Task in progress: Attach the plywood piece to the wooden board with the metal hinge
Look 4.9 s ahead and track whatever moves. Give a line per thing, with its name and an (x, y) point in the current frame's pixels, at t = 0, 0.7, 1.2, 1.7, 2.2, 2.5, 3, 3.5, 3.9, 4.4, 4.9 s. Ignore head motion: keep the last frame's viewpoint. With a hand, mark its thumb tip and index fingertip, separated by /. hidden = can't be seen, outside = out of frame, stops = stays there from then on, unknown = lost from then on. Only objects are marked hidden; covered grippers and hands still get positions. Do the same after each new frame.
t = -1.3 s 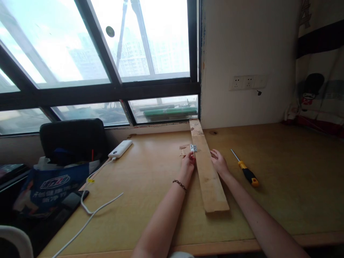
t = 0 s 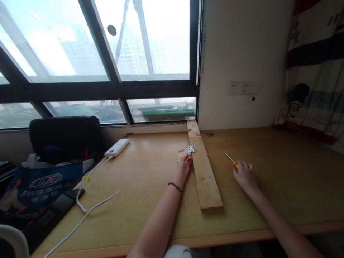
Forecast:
long wooden board: (202, 167) (202, 167) (202, 167) (204, 166) (232, 156) (244, 141) (256, 128) stops
small plywood piece with metal hinge: (184, 153) (185, 154) (185, 154) (185, 154) (209, 141) (223, 130) (237, 122) stops
yellow and black screwdriver: (238, 167) (267, 180) (257, 179) (261, 183) (261, 183) (261, 183) (261, 183) (261, 183) (261, 183) (258, 179) (249, 166)
left hand: (189, 154)/(187, 154) (194, 161)/(195, 163) (198, 163)/(199, 166) (201, 166)/(199, 166) (231, 162)/(229, 159) (241, 148)/(241, 145) (255, 139)/(253, 137) (257, 138)/(254, 135) (254, 143)/(249, 139) (205, 177)/(204, 182) (200, 176)/(197, 183)
right hand: (235, 168)/(236, 162) (266, 183)/(265, 177) (257, 181)/(256, 176) (212, 173)/(209, 172) (247, 173)/(242, 168) (254, 156)/(249, 154) (269, 146)/(265, 145) (267, 144)/(265, 143) (267, 147)/(263, 149) (255, 178)/(257, 170) (246, 166)/(246, 163)

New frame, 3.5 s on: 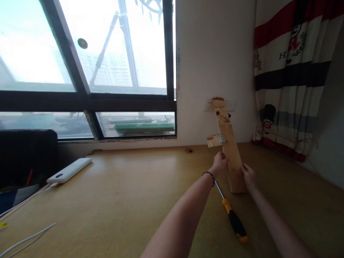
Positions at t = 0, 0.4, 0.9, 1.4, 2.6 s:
yellow and black screwdriver: (232, 214) (232, 214) (230, 213) (220, 196) (211, 209)
left hand: (230, 159)/(228, 155) (228, 165)/(225, 159) (166, 215)/(164, 222) (161, 214)/(157, 223) (146, 201)/(148, 213)
right hand: (242, 166)/(241, 163) (242, 169)/(239, 170) (227, 210)/(231, 200) (218, 195)/(218, 190) (148, 205)/(149, 205)

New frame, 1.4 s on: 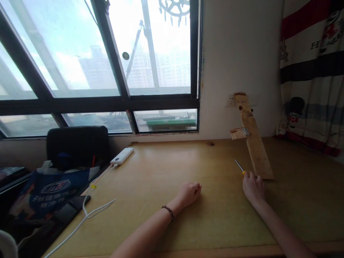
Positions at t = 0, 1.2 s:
left hand: (200, 187)/(197, 193) (188, 177)/(189, 186)
right hand: (245, 178)/(245, 174) (190, 179)/(190, 180)

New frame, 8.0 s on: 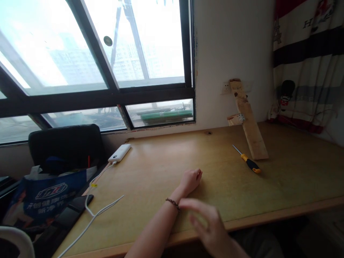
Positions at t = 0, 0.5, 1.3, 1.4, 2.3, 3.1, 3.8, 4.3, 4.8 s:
yellow and black screwdriver: (249, 161) (247, 162) (210, 165) (206, 169) stops
left hand: (201, 172)/(200, 177) (201, 172)/(200, 177) (199, 170)/(202, 166) (200, 172)/(205, 163) (205, 176)/(206, 164) (207, 178)/(207, 167) (207, 177)/(207, 166) (207, 178)/(206, 166) (202, 170)/(201, 161)

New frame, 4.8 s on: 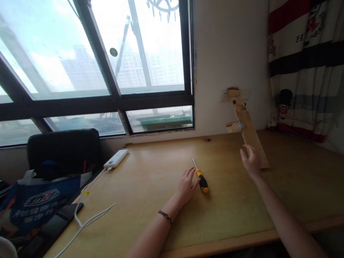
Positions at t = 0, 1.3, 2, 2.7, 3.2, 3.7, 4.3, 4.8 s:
long wooden board: (248, 129) (243, 129) (181, 183) (182, 174) stops
small plywood piece with metal hinge: (233, 128) (225, 125) (161, 167) (166, 162) stops
yellow and black screwdriver: (202, 178) (202, 178) (202, 178) (202, 178) (202, 178) (202, 178) (200, 178) (209, 142)
left hand: (199, 179)/(198, 169) (252, 160)/(248, 153) (178, 221)/(181, 204) (180, 201)/(183, 190) (180, 199)/(183, 190) (183, 199)/(184, 194) (169, 179)/(172, 183) (172, 166)/(166, 153)
right hand: (242, 152)/(243, 147) (258, 156)/(251, 157) (196, 209)/(193, 206) (196, 192)/(191, 196) (196, 192)/(190, 198) (195, 196)/(193, 191) (201, 190)/(199, 177) (208, 137)/(213, 136)

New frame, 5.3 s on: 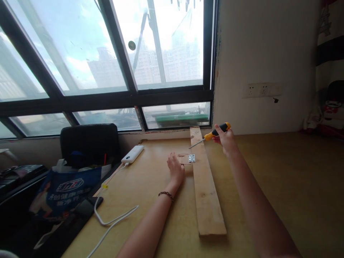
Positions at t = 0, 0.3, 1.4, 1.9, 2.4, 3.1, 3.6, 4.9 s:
yellow and black screwdriver: (214, 133) (213, 133) (202, 138) stops
left hand: (180, 164)/(175, 152) (186, 162)/(180, 156) (187, 161)/(189, 160) stops
right hand: (215, 124)/(220, 128) (212, 127)/(216, 131) (196, 136)/(203, 137) (197, 135)/(203, 136) (198, 134)/(204, 137) (198, 136)/(203, 132) (200, 135)/(203, 130) (198, 137)/(203, 134)

